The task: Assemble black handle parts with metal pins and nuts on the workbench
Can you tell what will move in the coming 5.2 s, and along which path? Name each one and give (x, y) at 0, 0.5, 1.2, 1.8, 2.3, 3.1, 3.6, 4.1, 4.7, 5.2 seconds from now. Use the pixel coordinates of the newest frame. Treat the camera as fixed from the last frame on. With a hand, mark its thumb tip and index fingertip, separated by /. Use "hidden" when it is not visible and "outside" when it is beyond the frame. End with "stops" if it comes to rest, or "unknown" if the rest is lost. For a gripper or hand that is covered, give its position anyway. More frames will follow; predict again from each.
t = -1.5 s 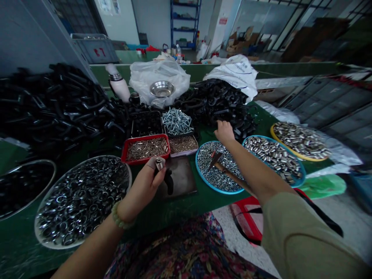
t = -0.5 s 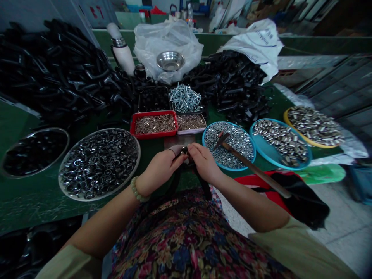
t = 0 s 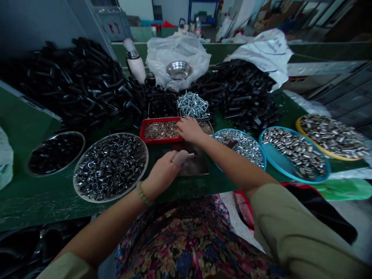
wooden-handled hammer: (231, 144) (231, 144) (231, 144) (235, 155) (209, 151) (233, 147) hidden hidden (252, 173) (252, 173)
black lever handle with metal cap: (178, 163) (180, 166) (180, 166) (185, 163) (183, 162) (185, 152) (183, 163) stops
black handle with ring end: (198, 172) (190, 161) (190, 163) (192, 165) (192, 163) (196, 161) (195, 165) stops
left hand: (181, 165)/(186, 157) (168, 125)/(171, 125) (180, 141)/(183, 138) (189, 158)/(192, 156) (185, 166)/(189, 156) (188, 157)/(191, 156) (195, 126)/(194, 127) (198, 124)/(197, 126) (195, 123)/(196, 123) (187, 156)/(188, 157)
right hand: (177, 130)/(178, 130) (179, 127)/(177, 126) (200, 156)/(200, 158) (238, 161)/(239, 156) (211, 160)/(207, 154) (224, 147)/(223, 142) (203, 127)/(203, 126) (201, 126)/(200, 126) (195, 149)/(194, 149) (193, 148)/(192, 149)

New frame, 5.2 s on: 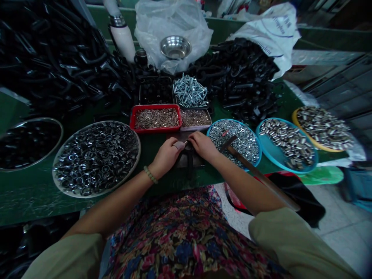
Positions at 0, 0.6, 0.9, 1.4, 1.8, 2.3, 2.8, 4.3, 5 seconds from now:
wooden-handled hammer: (250, 166) (250, 166) (234, 153) (196, 139) (206, 134) (199, 145) (228, 142) (215, 150) (257, 171)
left hand: (182, 147)/(183, 148) (183, 157)/(184, 153) (183, 159)/(184, 154) (181, 159)/(184, 155) (181, 160)/(184, 155) (188, 116)/(188, 117) (192, 121)/(194, 122) (185, 153)/(185, 151) (184, 151)/(185, 150)
right hand: (189, 139)/(187, 140) (204, 142)/(200, 136) (238, 159)/(237, 151) (205, 146)/(200, 135) (203, 145)/(199, 132) (205, 156)/(200, 143) (223, 151)/(221, 141) (215, 158)/(212, 147) (230, 135)/(226, 135)

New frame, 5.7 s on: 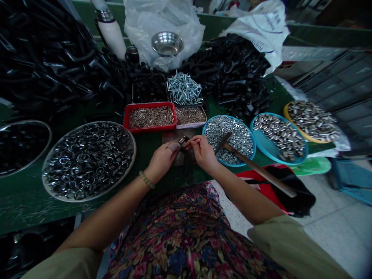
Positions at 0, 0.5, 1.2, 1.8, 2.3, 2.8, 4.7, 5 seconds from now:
wooden-handled hammer: (251, 164) (251, 164) (257, 167) (199, 147) (195, 146) (246, 158) stops
black lever handle with metal cap: (177, 147) (179, 146) (179, 146) (174, 149) (173, 149) (174, 153) hidden outside
left hand: (179, 151)/(181, 150) (179, 150)/(181, 149) (182, 151)/(184, 148) (173, 170)/(177, 159) (170, 171)/(175, 161) (24, 131)/(33, 140) unknown
right hand: (193, 142)/(192, 142) (208, 121)/(204, 124) (221, 148)/(218, 141) (203, 159)/(197, 146) (200, 157)/(194, 147) (196, 157)/(204, 159) (196, 91)/(196, 91) (188, 92)/(188, 91)

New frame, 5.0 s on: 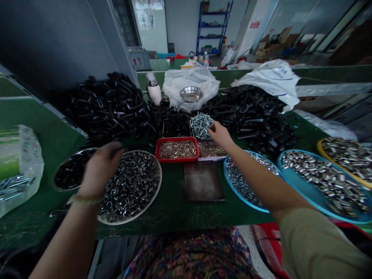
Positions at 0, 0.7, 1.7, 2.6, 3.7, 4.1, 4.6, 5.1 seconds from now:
silver bolt: (208, 129) (211, 161) (202, 196) (198, 190) (274, 205) (244, 197) (222, 194) (224, 188)
small black plastic plug: hidden hidden (201, 196) (201, 200) (278, 214) (248, 208) (226, 202) (235, 196)
small silver nut: hidden hidden hidden hidden hidden (243, 187) (220, 189) (220, 184)
left hand: (123, 153)/(123, 147) (183, 135)/(184, 131) (202, 200)/(201, 191) (158, 177)/(157, 177) (251, 194)/(255, 197) (241, 186)/(235, 184) (222, 191)/(224, 186) (207, 182)/(219, 185)
right hand: (209, 131)/(209, 130) (216, 165)/(213, 161) (206, 188)/(204, 189) (203, 201)/(198, 196) (283, 217)/(278, 208) (251, 211)/(246, 202) (234, 211)/(222, 204) (234, 198)/(228, 189)

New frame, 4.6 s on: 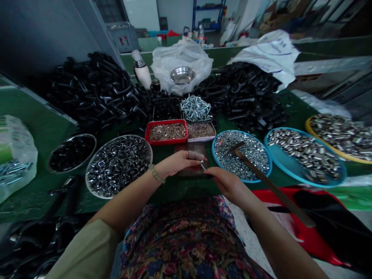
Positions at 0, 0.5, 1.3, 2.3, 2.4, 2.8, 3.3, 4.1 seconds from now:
silver bolt: (203, 166) (204, 160) (206, 155) (198, 159) (198, 159) hidden hidden hidden
small black plastic plug: (206, 172) (213, 166) (212, 162) (200, 167) (201, 168) (198, 172) (204, 179) hidden
black lever handle: hidden hidden hidden (176, 153) (182, 160) (190, 165) (192, 171) (179, 158)
small silver nut: (202, 162) (201, 157) (206, 153) (198, 159) (198, 159) hidden hidden hidden
left hand: (203, 163)/(206, 160) (189, 157)/(200, 158) (117, 137)/(123, 133) (180, 148)/(178, 140) (192, 156)/(188, 149) (200, 171)/(197, 159) (201, 178)/(197, 160) (185, 163)/(186, 146)
right hand: (213, 179)/(202, 174) (211, 168)/(208, 162) (213, 161)/(212, 158) (207, 172)/(196, 165) (206, 173)/(196, 165) (203, 184)/(197, 179) (206, 180)/(205, 170) (189, 157)/(190, 156)

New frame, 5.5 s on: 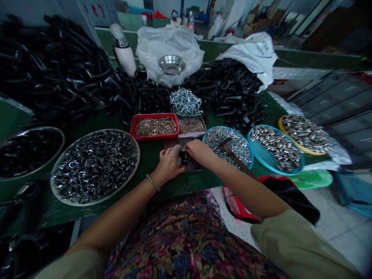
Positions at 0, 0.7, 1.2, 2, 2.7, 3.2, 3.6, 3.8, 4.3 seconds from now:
wooden-handled hammer: (239, 164) (227, 150) (205, 145) (195, 153) (246, 167) (246, 167) (246, 167) (246, 167) hidden
black lever handle: (183, 157) (183, 158) (183, 156) (183, 156) (188, 152) (184, 156) (177, 152) (176, 153) (186, 159)
shiny metal cap: hidden hidden hidden hidden hidden (250, 146) (194, 149) (184, 151) (188, 144)
left hand: (183, 165)/(183, 148) (183, 165)/(183, 149) (183, 164)/(181, 147) (183, 164)/(181, 149) (190, 143)/(182, 132) (190, 148)/(182, 140) (187, 154)/(175, 136) (187, 156)/(175, 134) (192, 151)/(191, 148)
right hand: (185, 150)/(187, 151) (221, 152)/(225, 143) (200, 154)/(196, 143) (199, 157)/(194, 146) unknown

